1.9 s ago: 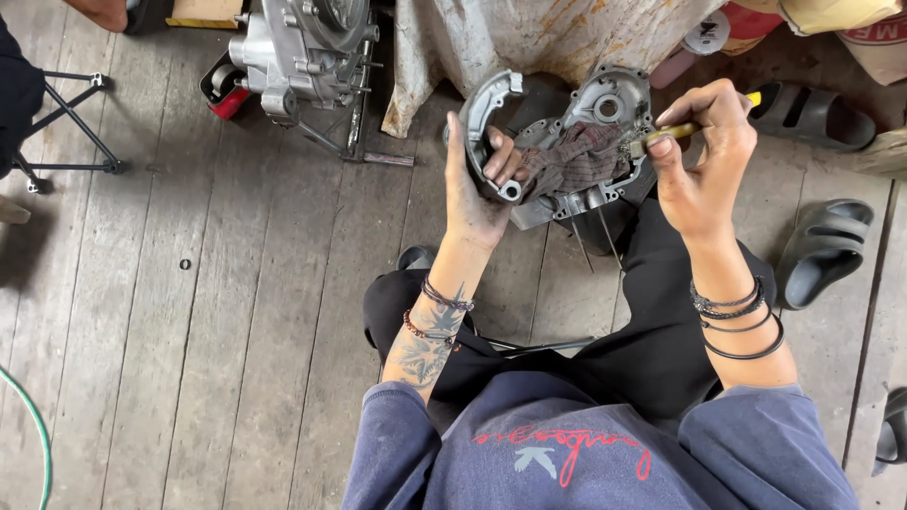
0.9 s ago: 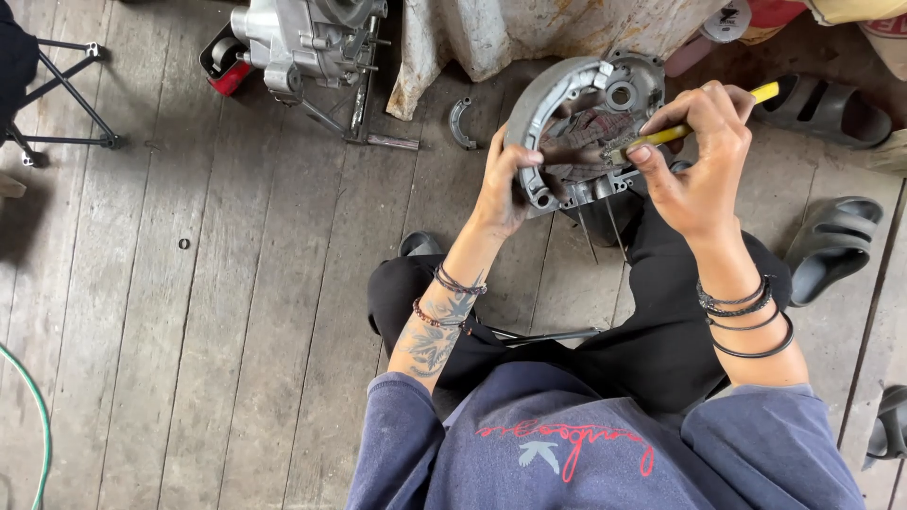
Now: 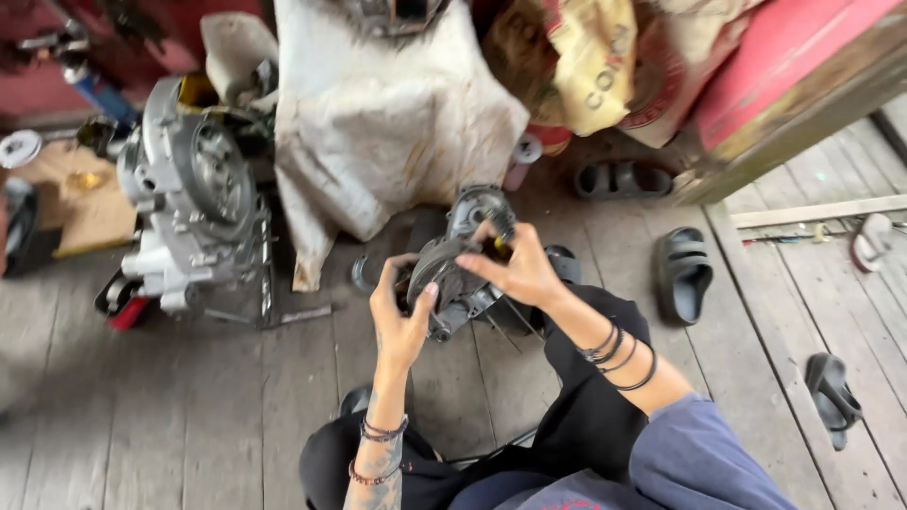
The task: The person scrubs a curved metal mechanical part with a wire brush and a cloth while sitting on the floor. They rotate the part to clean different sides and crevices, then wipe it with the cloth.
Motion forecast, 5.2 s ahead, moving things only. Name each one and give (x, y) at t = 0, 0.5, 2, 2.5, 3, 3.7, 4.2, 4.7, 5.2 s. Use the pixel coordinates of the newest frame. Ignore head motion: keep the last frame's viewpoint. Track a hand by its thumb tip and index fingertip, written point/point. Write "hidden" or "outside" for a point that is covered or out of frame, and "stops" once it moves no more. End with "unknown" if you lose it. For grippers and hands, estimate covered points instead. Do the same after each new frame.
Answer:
curved metal brake shoe: (431, 266) (409, 260) (402, 276) (422, 283) (427, 282) (428, 284) (418, 285) (427, 297) (410, 290)
yellow-handled wire brush: (499, 241) (493, 225) (505, 217) (499, 225) (502, 234) (500, 229) (493, 239) (492, 196) (518, 225)
left hand: (435, 286)/(423, 260) (396, 267)/(388, 255) (407, 275)/(400, 276) (429, 301)/(404, 250) (447, 287)/(428, 252) (451, 287)/(428, 255) (441, 283)/(418, 257) (454, 292)/(435, 267) (420, 276)/(429, 269)
right hand: (455, 259)/(462, 247) (454, 255)/(466, 230) (459, 238)/(478, 221) (485, 226)/(484, 225) (459, 258)/(490, 240) (474, 243)/(487, 230) (458, 254)/(477, 245) (499, 194)/(498, 202) (452, 272)/(487, 245)

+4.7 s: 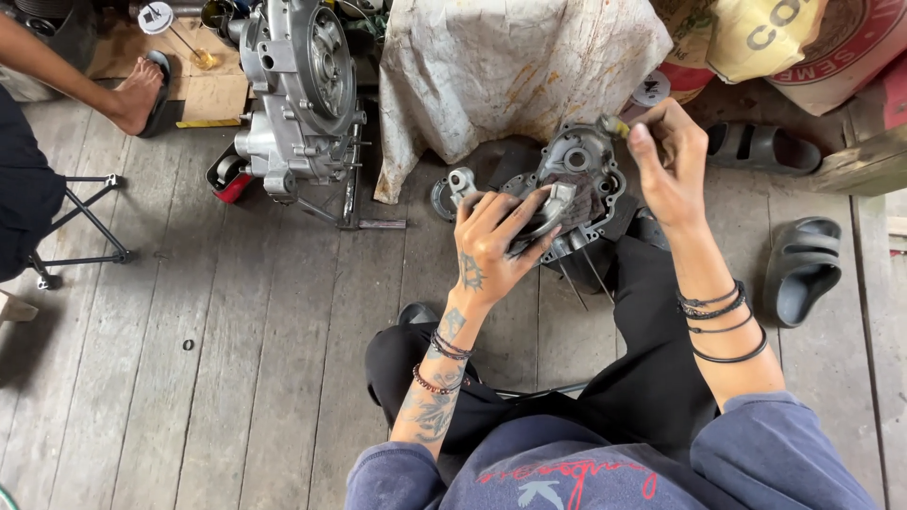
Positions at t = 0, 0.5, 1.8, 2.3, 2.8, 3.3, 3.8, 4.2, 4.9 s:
curved metal brake shoe: (527, 224) (508, 214) (522, 232) (519, 235) (510, 233) stops
yellow-handled wire brush: (624, 129) (649, 166) (616, 180) (619, 175) (599, 185) (594, 185) (595, 184) (597, 181) (601, 180)
left hand: (556, 225)/(545, 194) (522, 201)/(534, 196) (518, 197)/(545, 173) (517, 198)/(548, 179) (504, 193)/(531, 174) (501, 192)/(527, 172) (503, 194)/(526, 172) (507, 193)/(532, 173) (510, 195)/(535, 175)
right hand: (635, 127)/(628, 137) (559, 203)/(604, 183) (583, 213)/(596, 180) (594, 208)/(606, 175) (566, 225)/(588, 190) (565, 218)/(585, 183) (563, 215)/(586, 183) (565, 214)/(586, 181) (570, 209)/(590, 178)

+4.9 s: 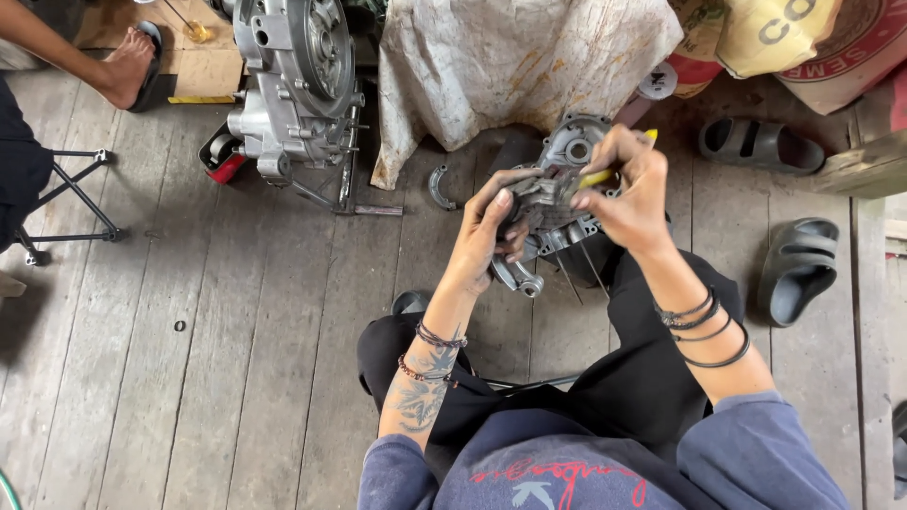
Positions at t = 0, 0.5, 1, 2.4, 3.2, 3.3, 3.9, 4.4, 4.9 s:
curved metal brake shoe: (512, 224) (487, 213) (508, 195) (530, 212) (526, 210) (521, 210) (515, 210) (505, 200) (515, 220)
yellow-handled wire brush: (604, 174) (589, 182) (630, 163) (632, 160) (642, 139) (623, 151) (611, 186) (622, 160) (636, 169)
left hand: (510, 187)/(536, 167) (480, 177)/(508, 151) (523, 195)/(528, 183) (554, 213)/(540, 193) (550, 222)/(533, 189) (549, 219)/(530, 180) (539, 203)/(524, 176) (533, 208)/(509, 173) (547, 232)/(533, 192)
right hand: (571, 203)/(592, 172) (559, 219)/(574, 186) (538, 195)/(584, 177) (568, 177)/(610, 168) (617, 145)/(630, 130) (611, 161)/(612, 144) (573, 178)/(591, 182) (610, 154)/(621, 153) (595, 196)/(614, 174)

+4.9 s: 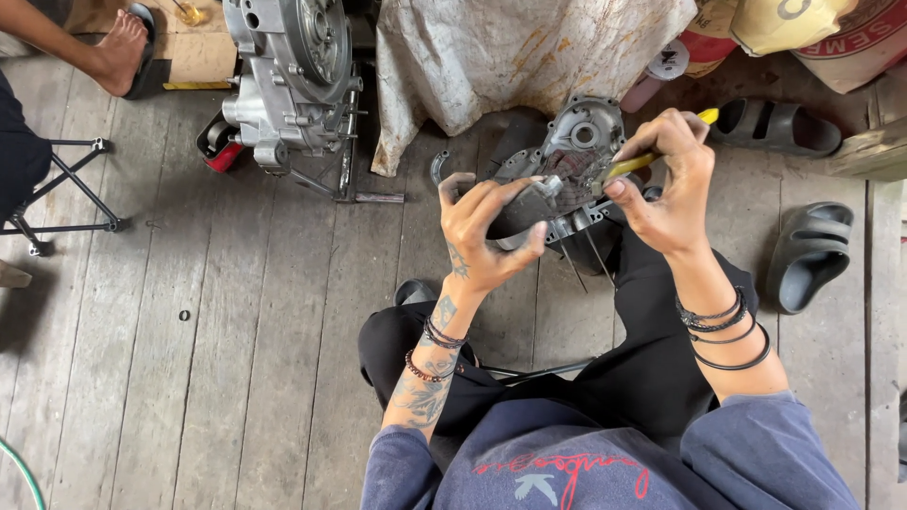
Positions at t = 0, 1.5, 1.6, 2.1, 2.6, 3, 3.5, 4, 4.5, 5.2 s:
curved metal brake shoe: (516, 214) (523, 226) (523, 226) (510, 228) (495, 235) (502, 241) stops
yellow-handled wire brush: (643, 159) (632, 164) (644, 155) (637, 149) (620, 155) (603, 168) stops
left hand: (549, 226)/(534, 184) (557, 228)/(535, 196) (557, 230)/(535, 197) (551, 238)/(529, 209) (473, 179)/(498, 138) (499, 177)/(530, 159) (520, 175)/(533, 167) (514, 173)/(529, 170) (518, 173)/(533, 171) (521, 173)/(535, 176)
right hand: (599, 189)/(620, 163) (565, 210)/(604, 180) (573, 202)/(613, 169) (560, 180)/(601, 157) (586, 166)/(597, 155) (544, 206)/(581, 171) (556, 184)/(590, 166) (544, 196)/(580, 171) (549, 195)/(586, 170) (552, 185)/(591, 164)

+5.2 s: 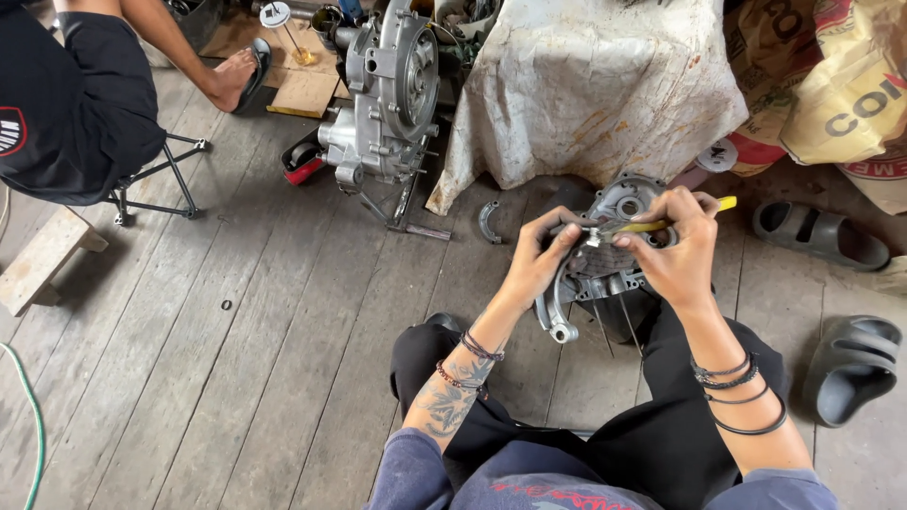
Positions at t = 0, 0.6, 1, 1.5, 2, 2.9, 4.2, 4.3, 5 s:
curved metal brake shoe: (553, 279) (551, 279) (544, 276) (550, 287) (543, 286) (541, 286) (524, 257) (522, 256) (634, 265)
yellow-handled wire brush: (655, 224) (654, 224) (646, 229) (659, 224) (653, 226) (653, 229) (588, 255) (593, 256) (711, 206)
left hand: (580, 222)/(591, 227) (578, 219)/(588, 227) (568, 214)/(576, 227) (579, 226)/(592, 234) (571, 225)/(585, 229) (573, 224)/(581, 227) (505, 197)/(506, 180) (500, 198)/(500, 183) (587, 272)/(588, 253)
right hand: (607, 237)/(643, 225) (606, 239)/(642, 226) (591, 245)/(626, 231) (612, 239)/(651, 232) (608, 248)/(638, 230) (600, 251)/(635, 232) (552, 274)/(573, 246) (558, 273)/(577, 237) (666, 201)/(667, 211)

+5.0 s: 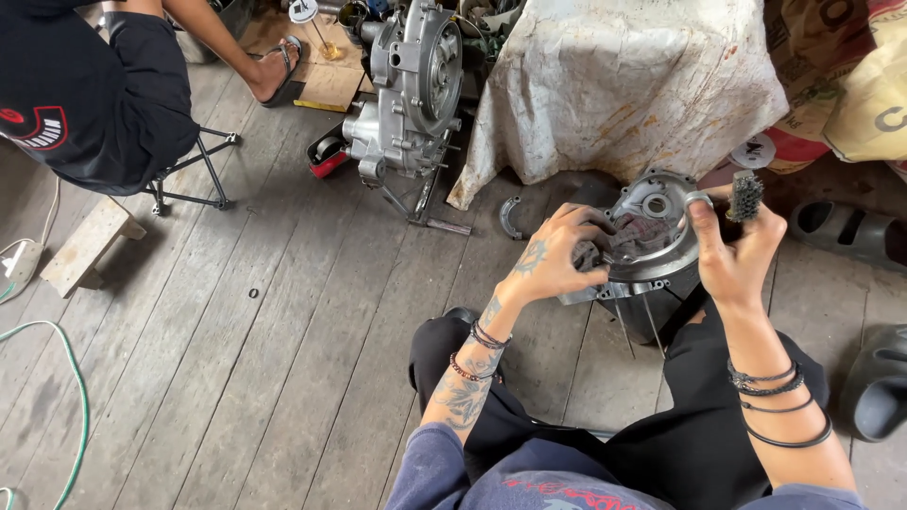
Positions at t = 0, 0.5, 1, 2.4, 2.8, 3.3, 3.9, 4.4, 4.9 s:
curved metal brake shoe: (658, 264) (639, 258) (618, 251) (599, 209) (596, 213) (588, 211) (615, 196) (613, 204) (604, 208)
yellow-handled wire brush: (743, 204) (695, 221) (668, 237) (641, 261) (640, 265) (633, 273) (672, 252) (664, 255) (652, 254)
left hand: (609, 269)/(610, 250) (623, 271)/(625, 255) (636, 278)/(621, 256) (606, 228)/(602, 222) (598, 229)/(590, 236) (583, 219)/(582, 218) (559, 199)/(564, 192) (553, 200)/(562, 210) (541, 200)/(523, 165)
right hand: (695, 198)/(695, 208) (652, 214)/(660, 217) (618, 236)/(636, 229) (608, 241)/(626, 218) (604, 248)/(625, 222) (602, 244)/(612, 215) (652, 214)/(636, 196) (647, 220)/(626, 207) (635, 219)/(618, 206)

